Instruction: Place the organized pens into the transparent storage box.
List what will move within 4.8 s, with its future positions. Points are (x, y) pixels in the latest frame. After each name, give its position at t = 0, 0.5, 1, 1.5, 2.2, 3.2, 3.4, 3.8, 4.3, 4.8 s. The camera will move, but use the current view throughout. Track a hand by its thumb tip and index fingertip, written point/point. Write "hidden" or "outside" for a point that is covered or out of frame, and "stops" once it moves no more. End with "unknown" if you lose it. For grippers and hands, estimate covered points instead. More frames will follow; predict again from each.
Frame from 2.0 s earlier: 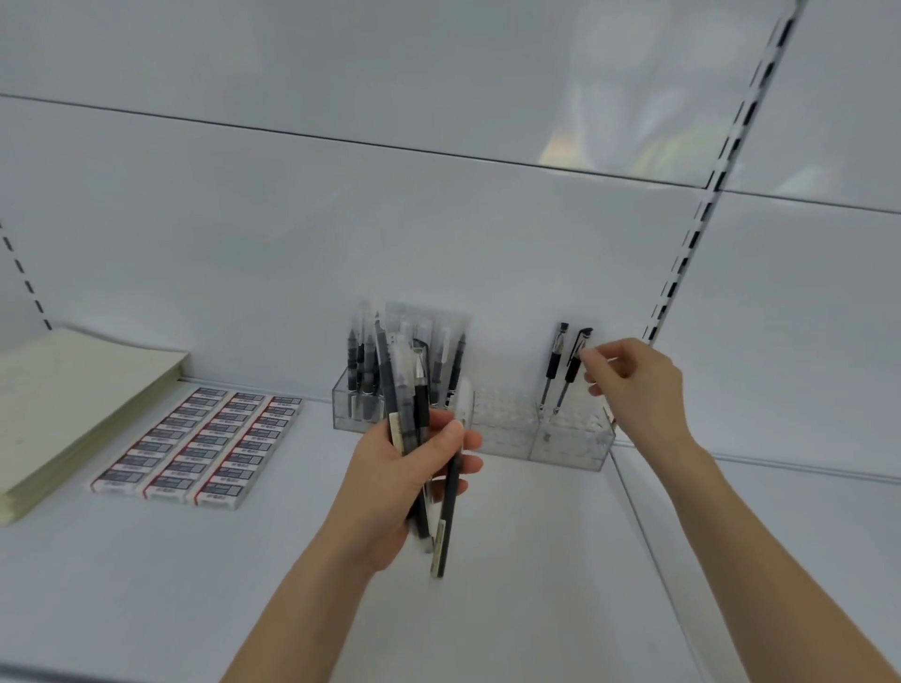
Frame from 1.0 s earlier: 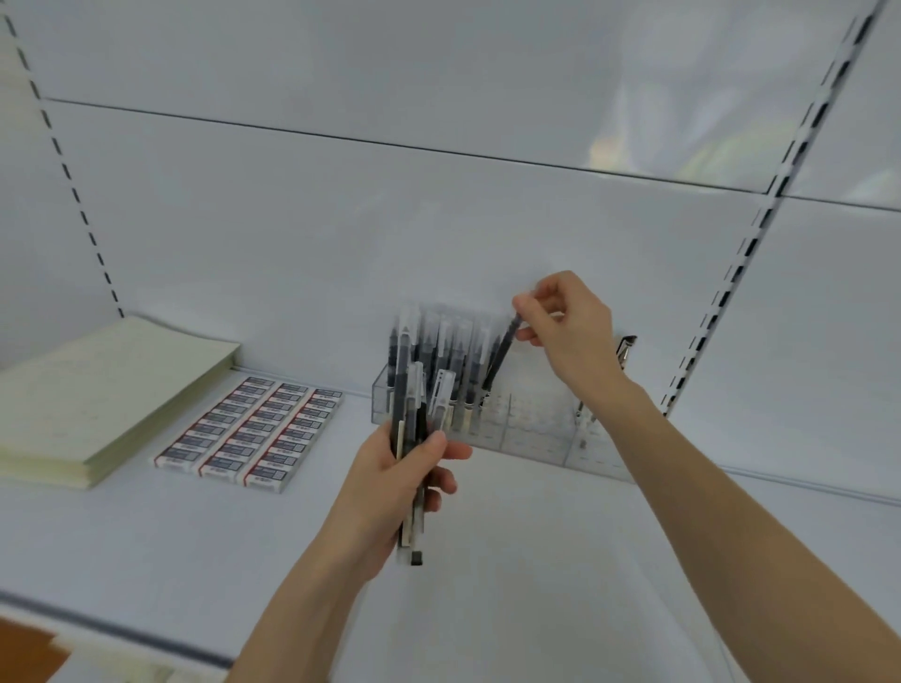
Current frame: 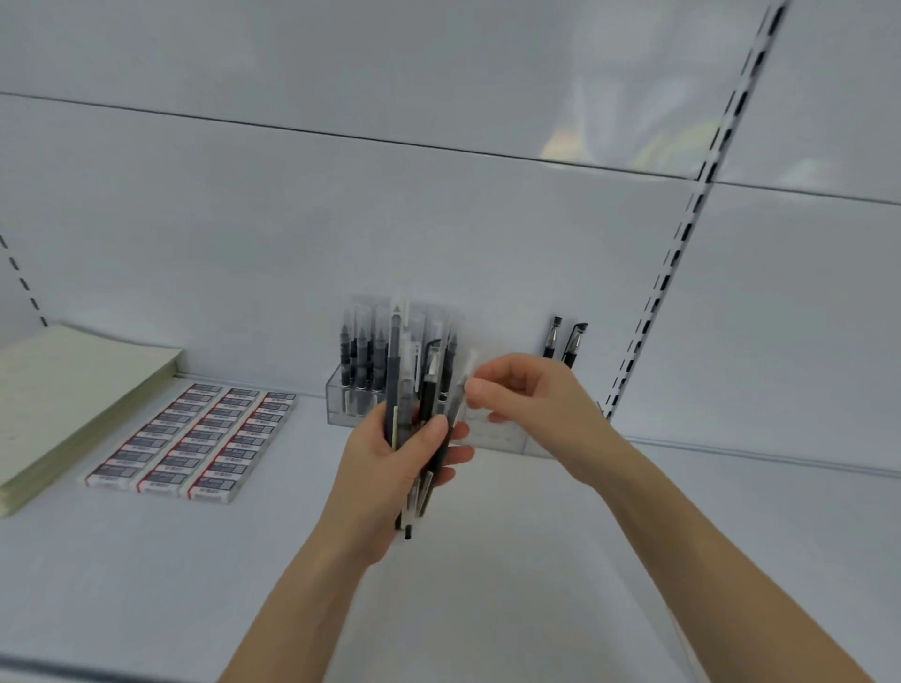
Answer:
bunch of black pens: (410, 423) (363, 418) (379, 412) (464, 405) (464, 410) (361, 413) (350, 414) (371, 411) (416, 391) hidden
clear-capped rollerball pen: (442, 437) (468, 342) (443, 373) hidden hidden hidden hidden hidden hidden hidden
black-grip gel pen: (424, 423) (388, 423) (410, 435) (621, 354) (579, 378) stops
clear-capped rollerball pen: hidden hidden hidden hidden (478, 421) (494, 327) (478, 336) (465, 373) (463, 371) hidden
clear-capped rollerball pen: hidden hidden hidden hidden hidden hidden hidden hidden (461, 404) (468, 357)
clear-capped rollerball pen: hidden hidden hidden hidden hidden hidden hidden hidden (417, 391) (374, 404)
left hand: (444, 414)/(447, 399) (396, 417)/(402, 423) (414, 414)/(418, 419) (497, 408)/(500, 425) (488, 423)/(499, 412) (378, 403)/(400, 408) (356, 398)/(386, 402) (382, 408)/(390, 421) (422, 404)/(448, 415) (366, 421)/(395, 412)
right hand: (461, 382)/(464, 380) (486, 309)/(486, 304) (464, 350)/(459, 353) (644, 319)/(640, 323) (582, 354)/(583, 364) (509, 290)/(519, 282) (484, 294)/(489, 287) (470, 342)/(474, 335) (489, 340)/(484, 352) (482, 312)/(479, 327)

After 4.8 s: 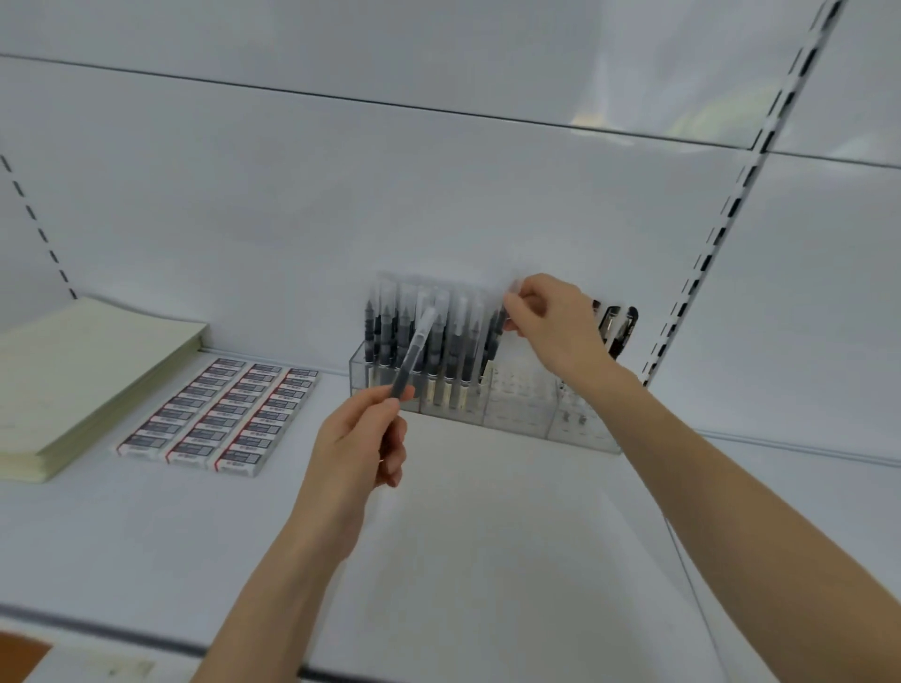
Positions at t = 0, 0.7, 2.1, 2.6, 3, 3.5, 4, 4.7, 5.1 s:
clear-capped rollerball pen: (400, 383) (505, 373) (486, 369) hidden hidden hidden hidden hidden hidden
left hand: (391, 400)/(420, 392) (464, 441)/(473, 412) (434, 517)/(418, 484) outside unknown
right hand: (509, 292)/(506, 306) (525, 325)/(526, 328) (744, 541)/(739, 510) unknown

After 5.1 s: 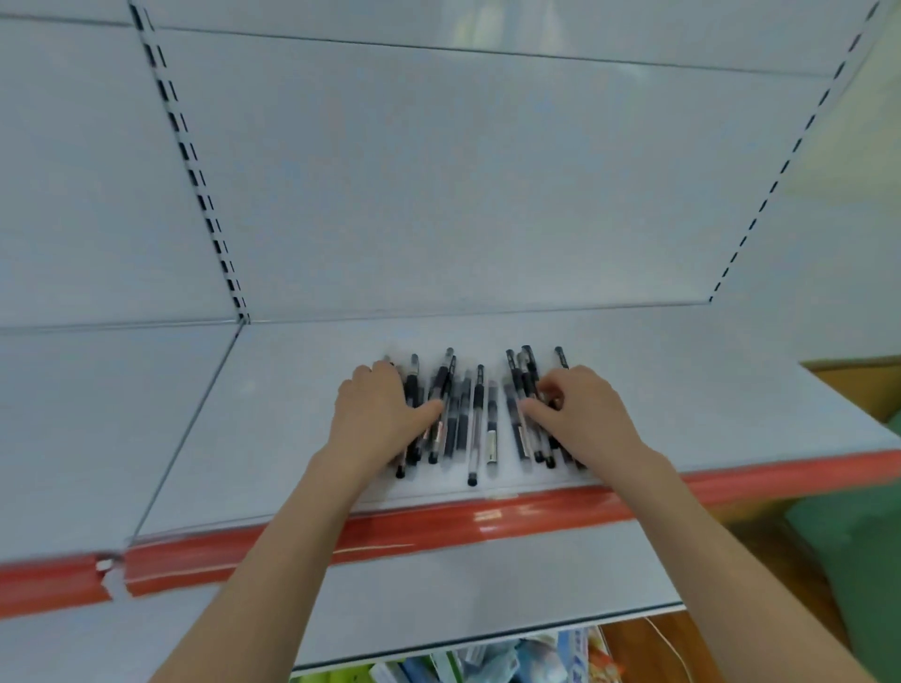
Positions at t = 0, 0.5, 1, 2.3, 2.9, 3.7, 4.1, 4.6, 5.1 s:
bunch of mixed black pens: (408, 413) (425, 398) (417, 364) outside hidden outside outside outside outside
black-grip gel pen: (570, 394) (589, 399) (597, 395) outside hidden outside outside outside outside
left hand: (438, 394)/(395, 389) (434, 387)/(410, 384) (440, 374)/(427, 373) outside unknown
right hand: (523, 394)/(538, 394) (560, 368)/(578, 365) (560, 378)/(582, 379) outside unknown

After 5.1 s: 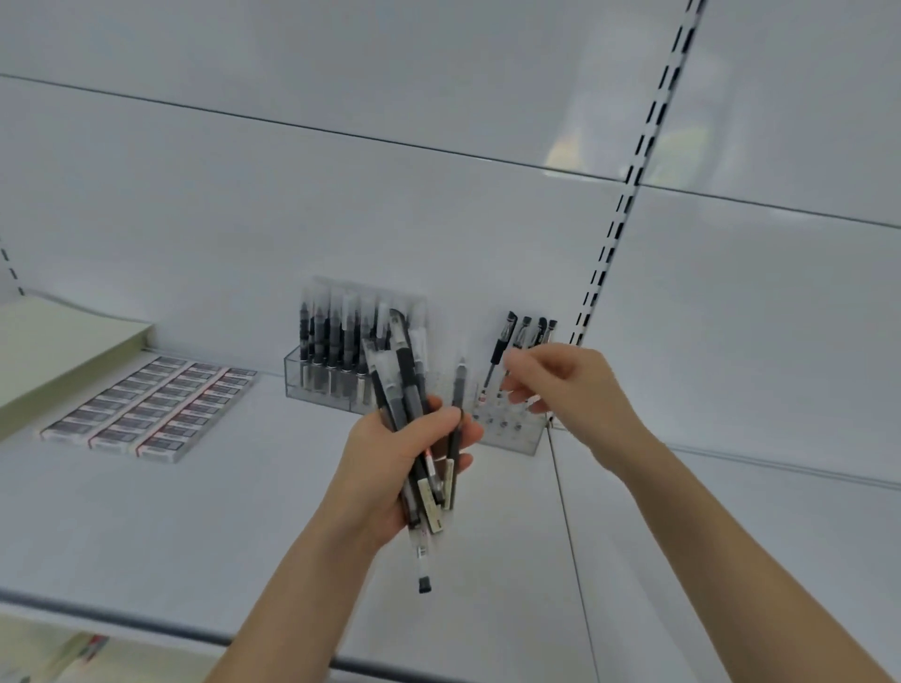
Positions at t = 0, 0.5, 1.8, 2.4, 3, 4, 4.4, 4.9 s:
bunch of mixed black pens: (410, 430) (359, 412) (310, 409) (310, 407) (350, 407) (313, 406) (337, 408) (303, 404)
clear-capped rollerball pen: (455, 434) (509, 332) (439, 315) (428, 354) hidden hidden hidden hidden
clear-capped rollerball pen: hidden hidden (349, 402) (350, 402) (402, 398) (423, 364) hidden hidden
clear-capped rollerball pen: hidden hidden hidden hidden (373, 399) (351, 399) (389, 393) (421, 346)
left hand: (457, 409)/(450, 403) (399, 382)/(400, 396) (343, 392)/(352, 389) (345, 392)/(350, 387) (391, 392)/(393, 381) (353, 383)/(357, 377) (382, 384)/(387, 380) (345, 378)/(340, 380)
right hand: (505, 351)/(501, 373) (541, 286)/(534, 293) (444, 289)/(443, 300) (432, 332)/(424, 335) (398, 335)/(401, 343) (428, 335)/(437, 338) (407, 335)/(407, 340) (430, 304)/(433, 306)

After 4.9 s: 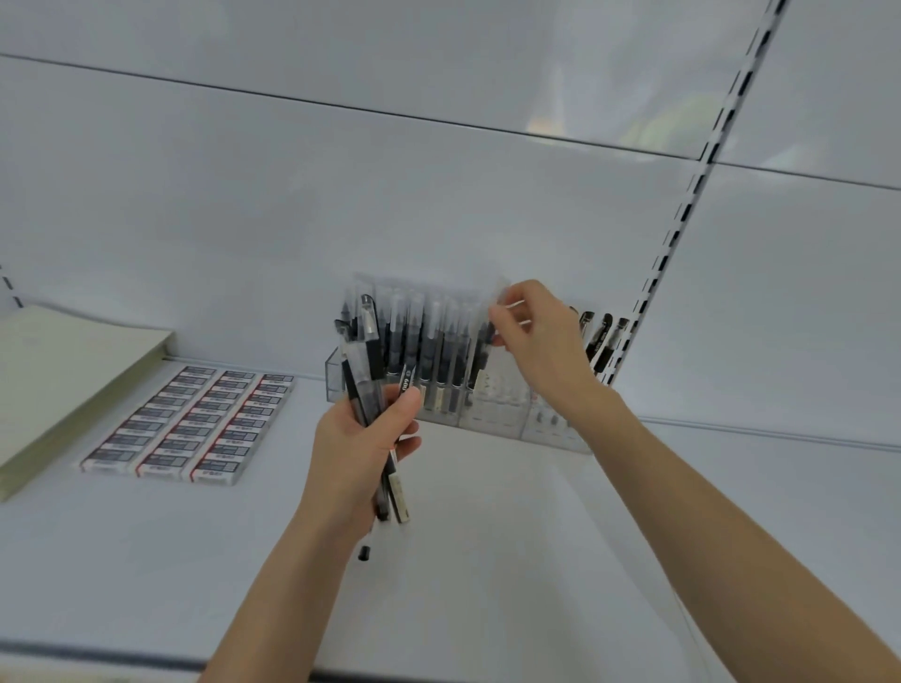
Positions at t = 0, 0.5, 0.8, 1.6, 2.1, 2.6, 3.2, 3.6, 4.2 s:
bunch of mixed black pens: (374, 418) (393, 416) (466, 426) (454, 426) (454, 426) (459, 429) (483, 438) (466, 437) (461, 439)
black-grip gel pen: (397, 423) (422, 424) (510, 428) (604, 336) (560, 338) (548, 363) stops
black-grip gel pen: hidden hidden (481, 390) (468, 397) (466, 395) (485, 400) (563, 377) (589, 338) (563, 362)
left hand: (416, 387)/(411, 390) (433, 384)/(436, 387) (508, 410)/(508, 412) (491, 393)/(480, 420) (480, 396)/(482, 404) (487, 401)/(493, 416) (512, 406)/(523, 413) (495, 409)/(504, 415) (488, 416)/(497, 418)
right hand: (492, 300)/(493, 302) (487, 332)/(485, 340) (530, 369)/(530, 375) (633, 285)/(632, 293) (570, 275)/(569, 287) (555, 312)/(558, 323) (595, 325)/(599, 337) (605, 298)/(612, 306) (577, 330)/(582, 336)

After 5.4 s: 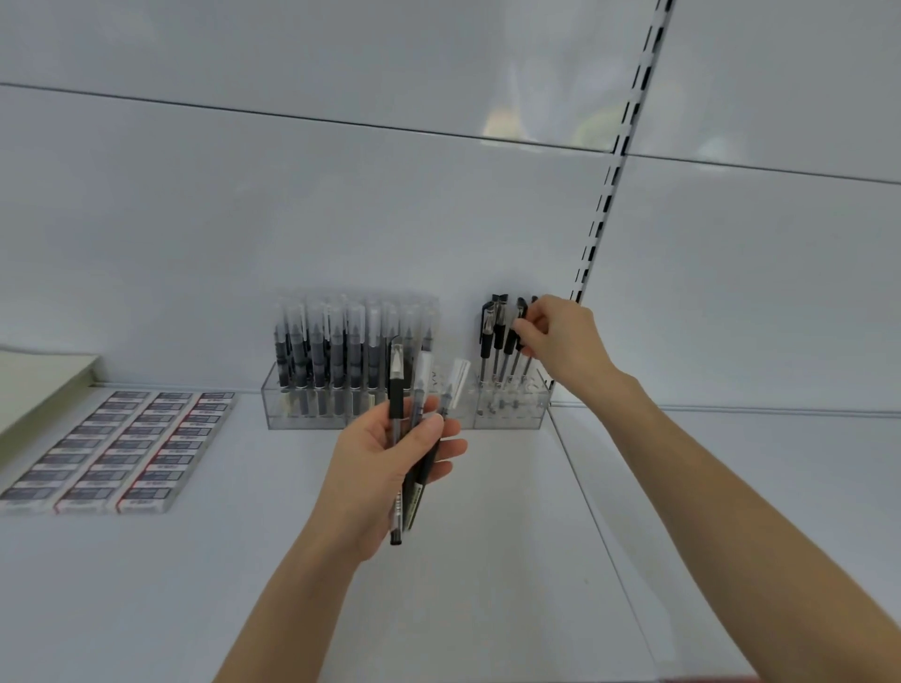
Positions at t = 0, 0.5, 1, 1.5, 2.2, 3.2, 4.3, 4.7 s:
bunch of mixed black pens: (415, 439) (438, 439) (372, 430) (346, 437) (391, 431) hidden hidden hidden
clear-capped rollerball pen: (435, 444) (458, 442) (493, 322) (449, 317) (433, 357) hidden hidden hidden
clear-capped rollerball pen: (415, 434) (441, 432) (379, 427) (352, 434) (404, 415) (446, 319) (440, 349) (440, 350)
black-grip gel pen: (396, 439) (424, 439) (363, 430) (337, 438) (382, 436) (348, 431) (371, 424) (427, 415)
left hand: (437, 418)/(445, 403) (462, 413)/(471, 405) (393, 397)/(408, 392) (370, 411)/(380, 399) (411, 407)/(419, 406) (350, 407)/(377, 409) (373, 404)/(397, 409) (434, 406)/(442, 408)
right hand: (519, 314)/(521, 325) (507, 331)/(505, 353) (532, 264)/(530, 272) (462, 259)/(458, 267) (431, 321)/(433, 342) (459, 260)/(449, 262) (445, 306)/(446, 317) (471, 343)/(466, 357)

